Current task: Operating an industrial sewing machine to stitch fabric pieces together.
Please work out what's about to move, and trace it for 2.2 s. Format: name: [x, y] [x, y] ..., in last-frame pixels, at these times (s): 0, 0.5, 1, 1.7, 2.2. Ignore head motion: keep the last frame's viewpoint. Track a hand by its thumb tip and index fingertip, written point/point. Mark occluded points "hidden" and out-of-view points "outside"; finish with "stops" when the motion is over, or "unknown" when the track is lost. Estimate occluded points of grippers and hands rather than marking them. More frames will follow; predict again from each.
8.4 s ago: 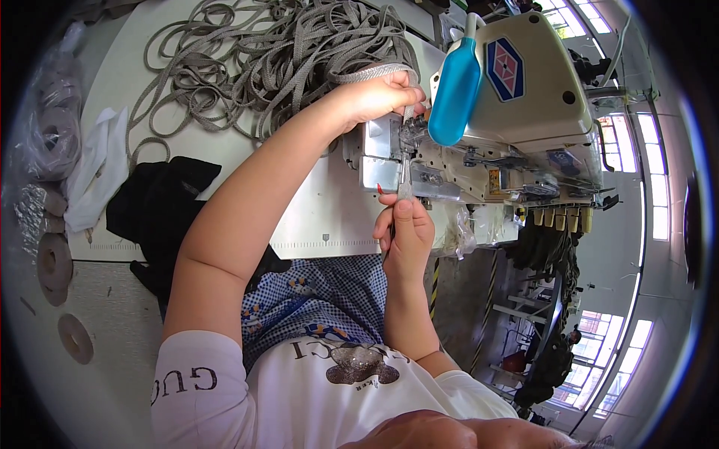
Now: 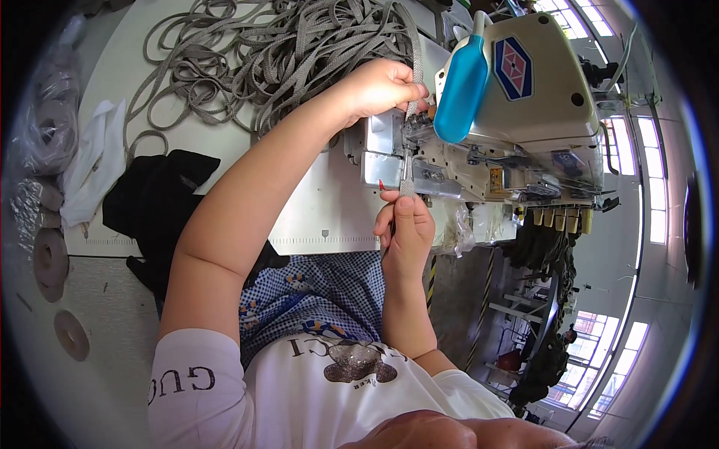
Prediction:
left hand: [427, 90]/[425, 100] [427, 91]/[424, 100] [423, 90]/[425, 88] [432, 102]/[426, 81] [429, 105]/[425, 81]

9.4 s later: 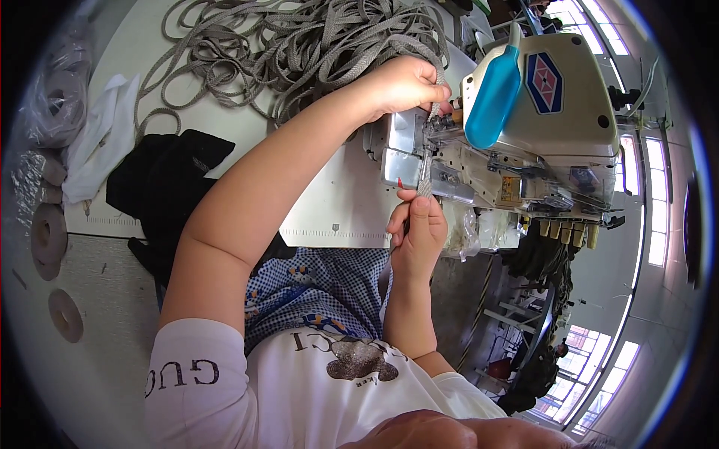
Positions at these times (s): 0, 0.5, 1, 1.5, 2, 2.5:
left hand: [452, 95]/[449, 97] [451, 94]/[446, 100] [450, 97]/[447, 97] [441, 92]/[440, 95] [429, 92]/[433, 90] [442, 97]/[439, 99]

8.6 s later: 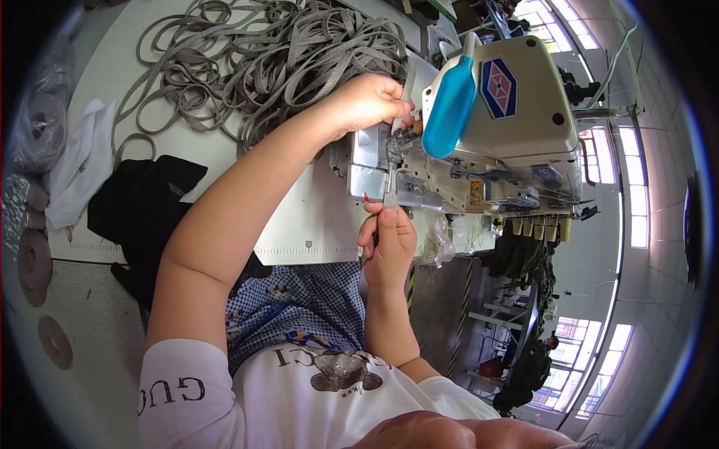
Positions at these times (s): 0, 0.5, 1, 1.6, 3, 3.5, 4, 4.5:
long grey braided cord: [391, 191] [392, 192] [391, 192] [387, 188] [341, 204] [342, 195] [331, 195] [351, 191]
left hand: [412, 107]/[409, 113] [411, 109]/[409, 113] [411, 106]/[409, 113] [405, 102]/[405, 108] [328, 222]/[329, 198] [335, 218]/[339, 190] [319, 204]/[331, 181] [345, 194]/[351, 184]

